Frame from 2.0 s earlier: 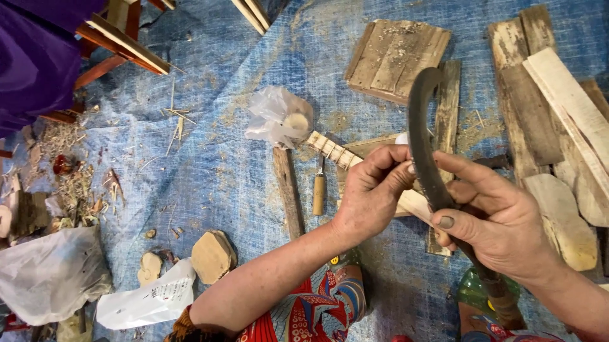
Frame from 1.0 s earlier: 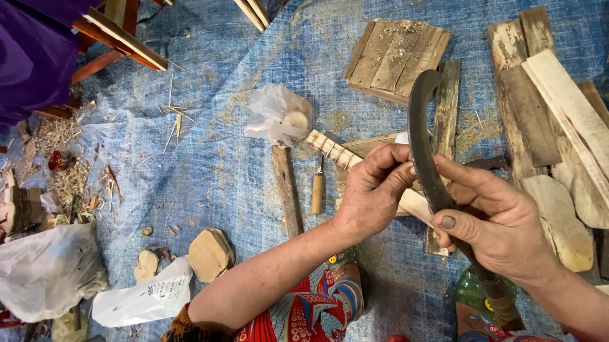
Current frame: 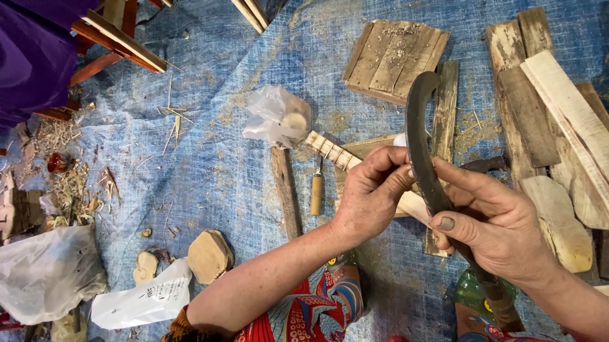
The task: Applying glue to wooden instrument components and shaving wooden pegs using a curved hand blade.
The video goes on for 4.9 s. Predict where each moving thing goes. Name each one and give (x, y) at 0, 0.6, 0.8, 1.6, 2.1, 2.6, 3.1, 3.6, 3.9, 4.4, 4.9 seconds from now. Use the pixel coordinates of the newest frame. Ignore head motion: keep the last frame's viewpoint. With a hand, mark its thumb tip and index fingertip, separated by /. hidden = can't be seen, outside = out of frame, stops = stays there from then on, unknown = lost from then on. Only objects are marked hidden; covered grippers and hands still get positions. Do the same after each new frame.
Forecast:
small wooden peg: (411, 173) (410, 173) (410, 174) (410, 184) (410, 178) (412, 186) hidden hidden hidden hidden hidden
left hand: (415, 173)/(420, 164) (414, 175)/(422, 165) (414, 174)/(422, 165) (416, 183)/(421, 177) (417, 179)/(425, 170) (419, 187)/(425, 186) (414, 191)/(417, 182) (417, 187)/(417, 190) (417, 191)/(410, 195) (419, 198)/(411, 202) (418, 188)/(414, 194)
right hand: (441, 227)/(436, 164) (439, 229)/(435, 166) (439, 228)/(434, 168) (442, 230)/(440, 181) (442, 226)/(440, 174) (446, 231)/(444, 187) (443, 229)/(444, 187) (443, 234)/(443, 185) (446, 238)/(448, 193) (444, 239)/(449, 198) (441, 235)/(445, 189)

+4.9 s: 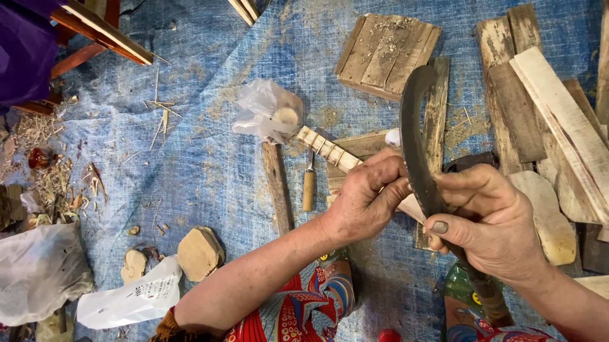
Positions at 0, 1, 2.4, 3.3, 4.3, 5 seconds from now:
left hand: (415, 184)/(412, 190) (412, 189)/(410, 190) (416, 184)/(418, 188) (415, 182)/(418, 183) (415, 187)/(409, 189) (416, 197)/(407, 202)

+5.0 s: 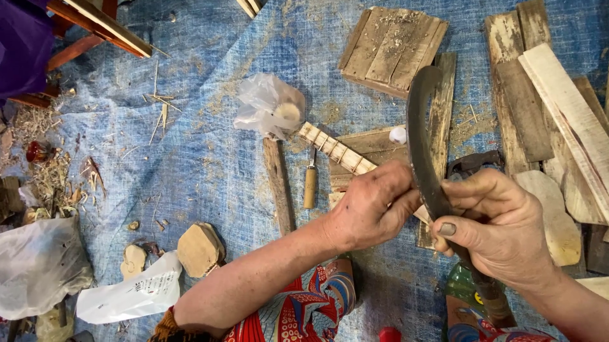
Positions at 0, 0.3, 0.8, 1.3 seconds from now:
left hand: (419, 196)/(410, 201) (420, 182)/(419, 188) (418, 199)/(424, 197) (416, 193)/(405, 201)

